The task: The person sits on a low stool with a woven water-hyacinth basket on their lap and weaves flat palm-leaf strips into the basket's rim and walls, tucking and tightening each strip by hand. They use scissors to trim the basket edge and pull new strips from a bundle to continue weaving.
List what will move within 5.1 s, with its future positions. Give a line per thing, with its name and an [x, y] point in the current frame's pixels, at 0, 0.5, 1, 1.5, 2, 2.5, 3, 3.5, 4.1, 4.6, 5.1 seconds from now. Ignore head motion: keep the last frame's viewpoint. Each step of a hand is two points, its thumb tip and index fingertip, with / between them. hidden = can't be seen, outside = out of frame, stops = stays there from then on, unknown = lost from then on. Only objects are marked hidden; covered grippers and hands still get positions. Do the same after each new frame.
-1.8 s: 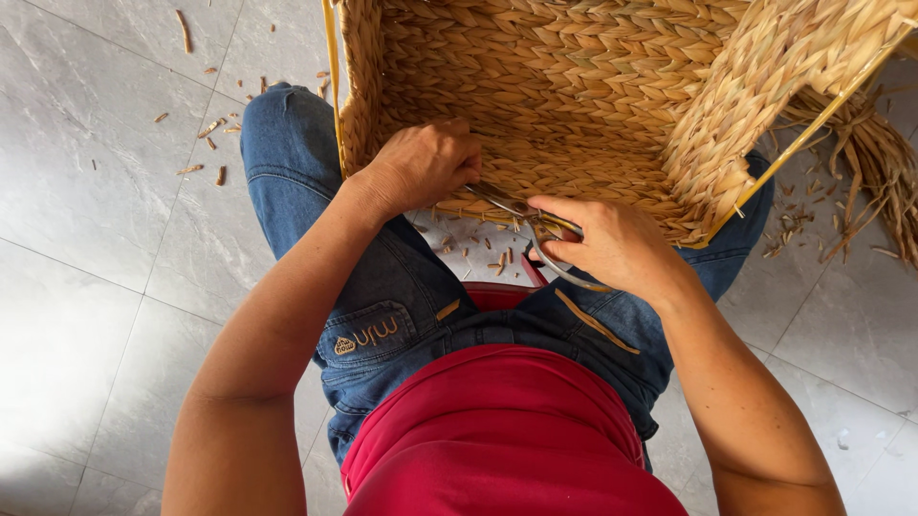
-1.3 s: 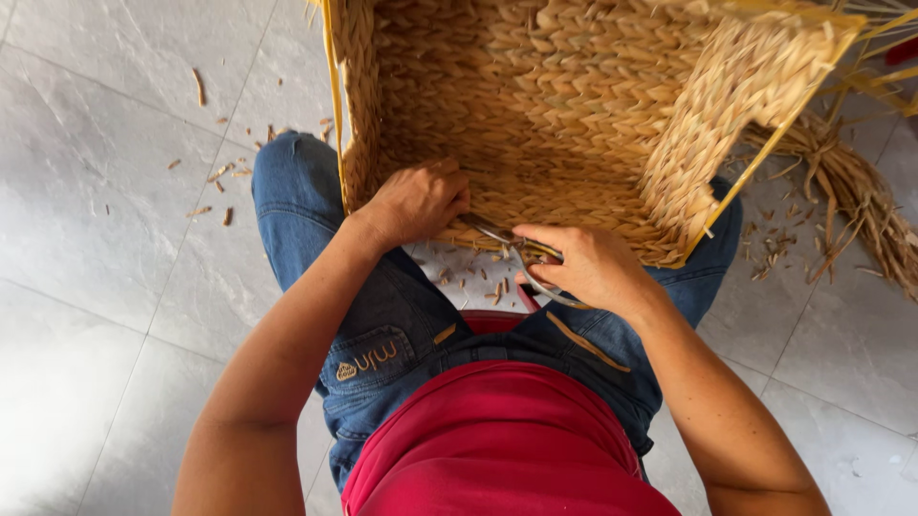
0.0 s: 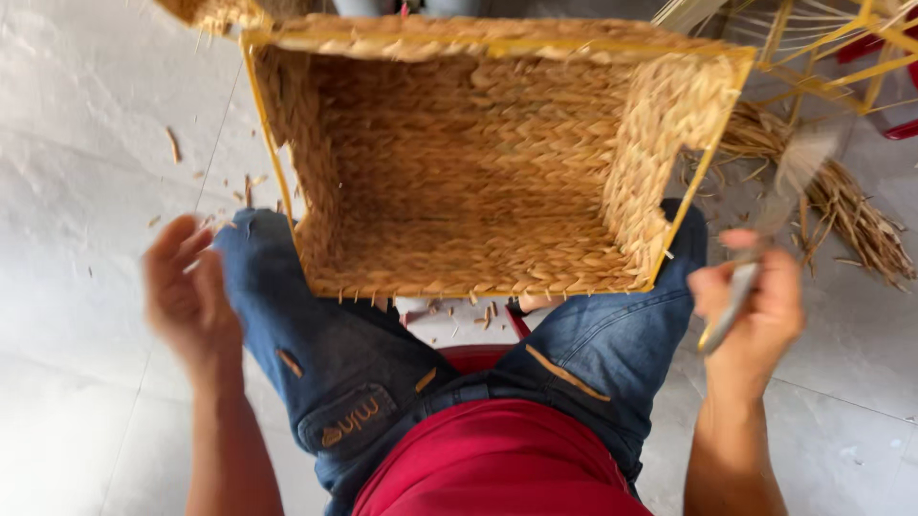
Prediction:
woven basket with yellow rim: [480, 165] [481, 134] [473, 157] [476, 152] [540, 174] [486, 172] [538, 186] [531, 146] [528, 145] [518, 143] [503, 99]
large metal scissors: [760, 251] [702, 177] [676, 170] [682, 151] hidden hidden hidden hidden [754, 225] [785, 211] [758, 254]
left hand: [210, 246]/[187, 219] [302, 183]/[294, 155] [302, 179]/[310, 161] [330, 137]/[334, 135] [141, 249]/[174, 130] [259, 168]/[343, 143] [208, 185]/[315, 156] [295, 177]/[317, 175] [260, 203]/[291, 161] [264, 251]/[349, 213] [313, 206]/[377, 166]
right hand: [691, 274]/[725, 244] [663, 197]/[710, 159] [655, 188]/[678, 149] [660, 178]/[665, 162] [791, 152]/[762, 102] [699, 163]/[668, 132] [839, 134]/[789, 88] [735, 149]/[700, 119] [728, 212]/[742, 189] [732, 210]/[767, 194] [706, 252]/[738, 232]

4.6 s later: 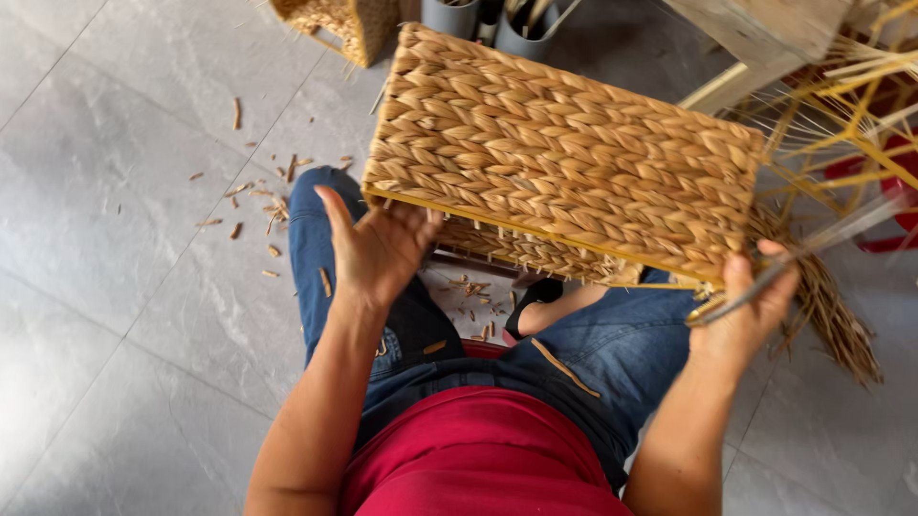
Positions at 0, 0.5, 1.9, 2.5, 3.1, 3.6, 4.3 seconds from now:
woven basket with yellow rim: [567, 161] [574, 112] [555, 171] [570, 176] [605, 201] [630, 155] [552, 173]
large metal scissors: [782, 265] [754, 303] [757, 358] [748, 359] [875, 277] [892, 187] [767, 293]
left hand: [324, 203]/[406, 189] [434, 131]/[489, 115] [524, 368]/[556, 328] [540, 375]/[562, 341] [586, 404]/[604, 382] [588, 332]/[602, 266] [606, 238]/[641, 197]
right hand: [736, 259]/[767, 249] [708, 294]/[738, 281] [723, 398]/[778, 330] [711, 403]/[773, 346] [784, 304]/[845, 251] [821, 201]/[850, 177] [744, 282]/[738, 270]

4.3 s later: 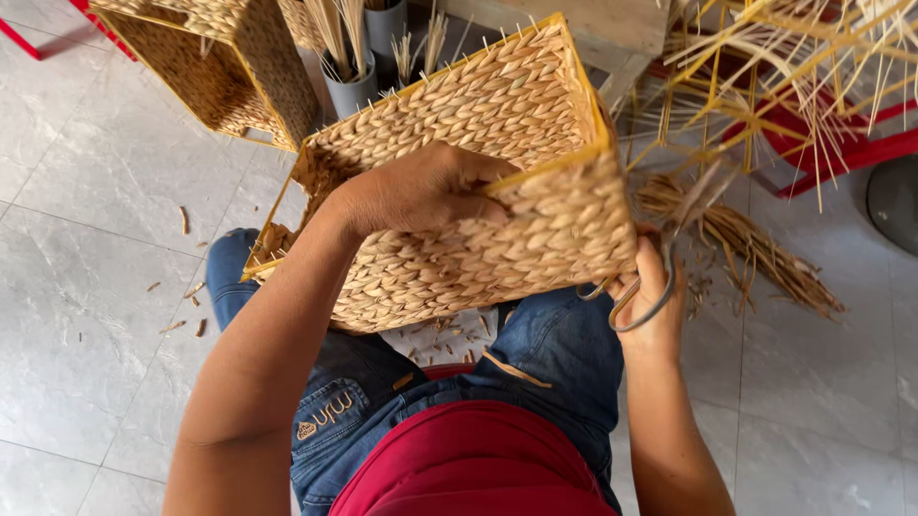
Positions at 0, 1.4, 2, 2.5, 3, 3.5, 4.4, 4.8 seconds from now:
woven basket with yellow rim: [452, 186] [463, 208] [460, 208] [465, 204] [468, 202] [468, 204] [480, 189] [447, 188]
large metal scissors: [667, 241] [704, 270] [698, 269] [698, 267] [712, 270] [691, 267] [685, 233] [621, 267]
left hand: [504, 224]/[526, 185] [578, 255]/[602, 230] [576, 256]/[601, 232] [586, 260]/[614, 223] [616, 243]/[613, 228] [603, 212]/[602, 201] [284, 214]/[288, 190] [300, 248]/[298, 221]
right hand: [645, 236]/[640, 228] [723, 253]/[702, 233] [717, 258]/[701, 239] [718, 257]/[704, 234] [740, 260]/[720, 237] [679, 272]/[706, 238] [647, 239]/[661, 226] [598, 255]/[609, 237]

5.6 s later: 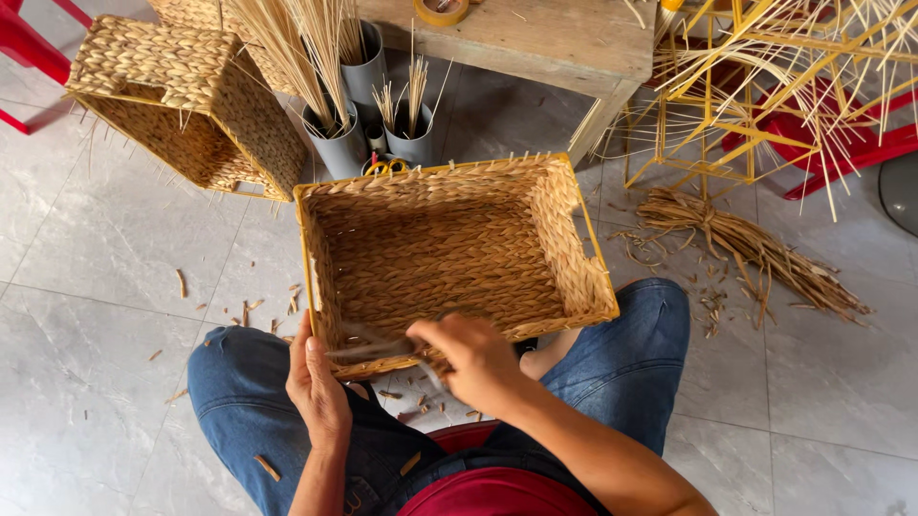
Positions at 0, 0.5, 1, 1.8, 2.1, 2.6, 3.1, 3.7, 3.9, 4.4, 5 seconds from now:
woven basket with yellow rim: [448, 261] [466, 201] [557, 174] [662, 162] [618, 164] [500, 154] [483, 212] [477, 218] [483, 222] [505, 215] [497, 217]
large metal scissors: [402, 348] [527, 245] [705, 183] [787, 260] [772, 238] [499, 211] [472, 292] [595, 296] [612, 291] [593, 186] [621, 198]
small dark wooden stool: hidden [429, 331] [432, 269] [457, 263] [440, 255] [495, 313] [451, 332] [387, 232] stops
left hand: [309, 341]/[307, 312] [294, 285]/[281, 274] [399, 263]/[407, 271] [494, 351]/[491, 304] [476, 332]/[485, 288] [478, 327]/[483, 291] [494, 342]/[493, 320] [363, 236]/[347, 200] [370, 265]/[352, 216] [501, 379]/[498, 339] [397, 353]/[400, 337]
right hand: [434, 359]/[413, 328] [495, 246]/[507, 210] [656, 181]/[690, 162] [818, 224]/[792, 251] [757, 192]/[768, 183] [514, 195]/[503, 182] [479, 297]/[477, 277] [569, 293]/[582, 286] [588, 281]/[598, 278] [569, 196]/[588, 170] [596, 188]/[612, 188]

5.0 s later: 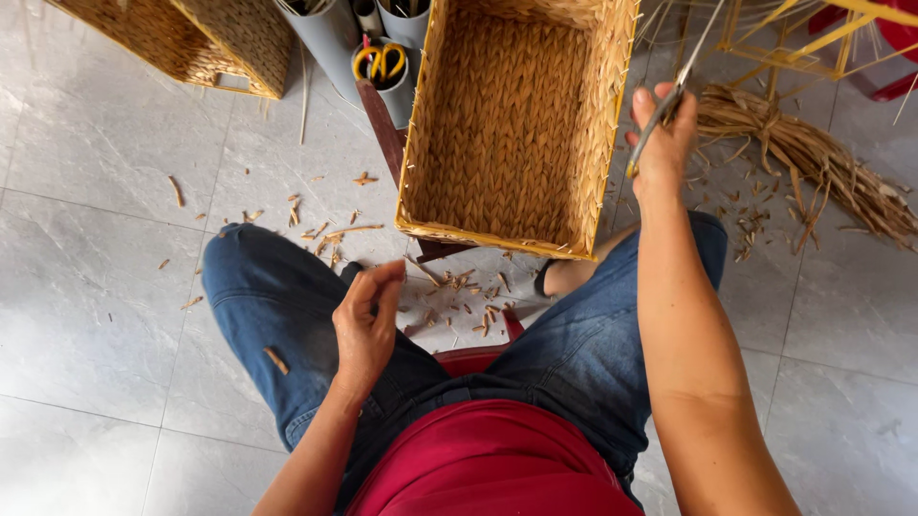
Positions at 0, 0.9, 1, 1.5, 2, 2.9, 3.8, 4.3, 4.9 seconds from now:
woven basket with yellow rim: [514, 122] [502, 171] [503, 172] [517, 171] [520, 169] [515, 122] [500, 154] [504, 135] [502, 113]
large metal scissors: [668, 100] [650, 44] [651, 42] [629, 150] [582, 170] [673, 83] [614, 142] [626, 53] [646, 18]
left hand: [395, 281]/[399, 264] [653, 125]/[626, 38] [640, 105]/[610, 48] [582, 196]/[574, 193] [581, 186]/[579, 180] [346, 196]/[329, 200] [452, 306]/[452, 306] [519, 311]/[535, 306] [400, 179]/[395, 126]
right hand: [639, 87]/[659, 86] [639, 34]/[642, 33] [640, 39]/[652, 28] [656, 199]/[650, 143] [631, 175]/[629, 167] [661, 107]/[664, 97] [593, 157]/[615, 131] [589, 99]/[618, 69] [585, 88]/[621, 32]

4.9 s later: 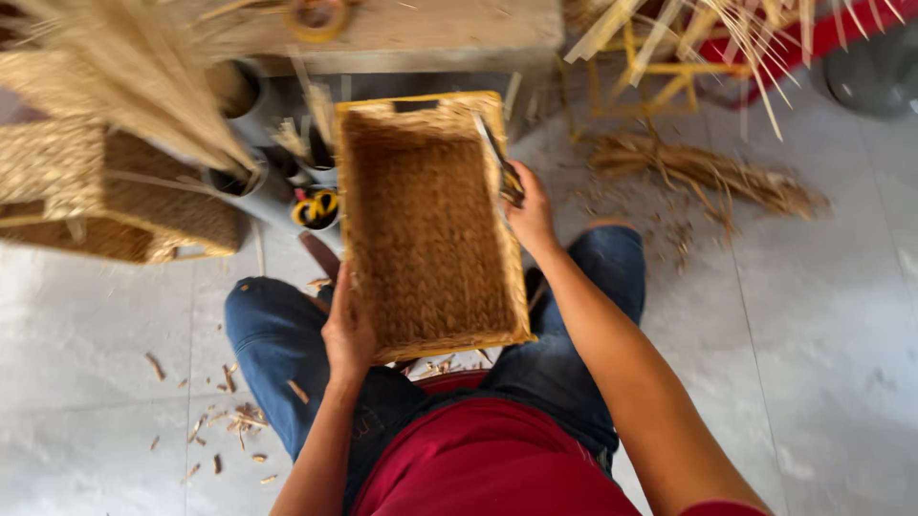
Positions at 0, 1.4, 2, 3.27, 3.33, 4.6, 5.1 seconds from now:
woven basket with yellow rim: [430, 226] [444, 226] [421, 197] [416, 192] [415, 187] [432, 188] [439, 231]
large metal scissors: [502, 169] outside outside outside outside outside hidden
left hand: [359, 305]/[342, 265] [331, 165]/[334, 161] [339, 164]/[345, 159] [346, 163]/[353, 158] [346, 163]/[352, 159] [343, 164]/[349, 162] [306, 137]/[308, 121]
right hand: [492, 187]/[504, 142] [426, 19]/outside outside outside outside unknown

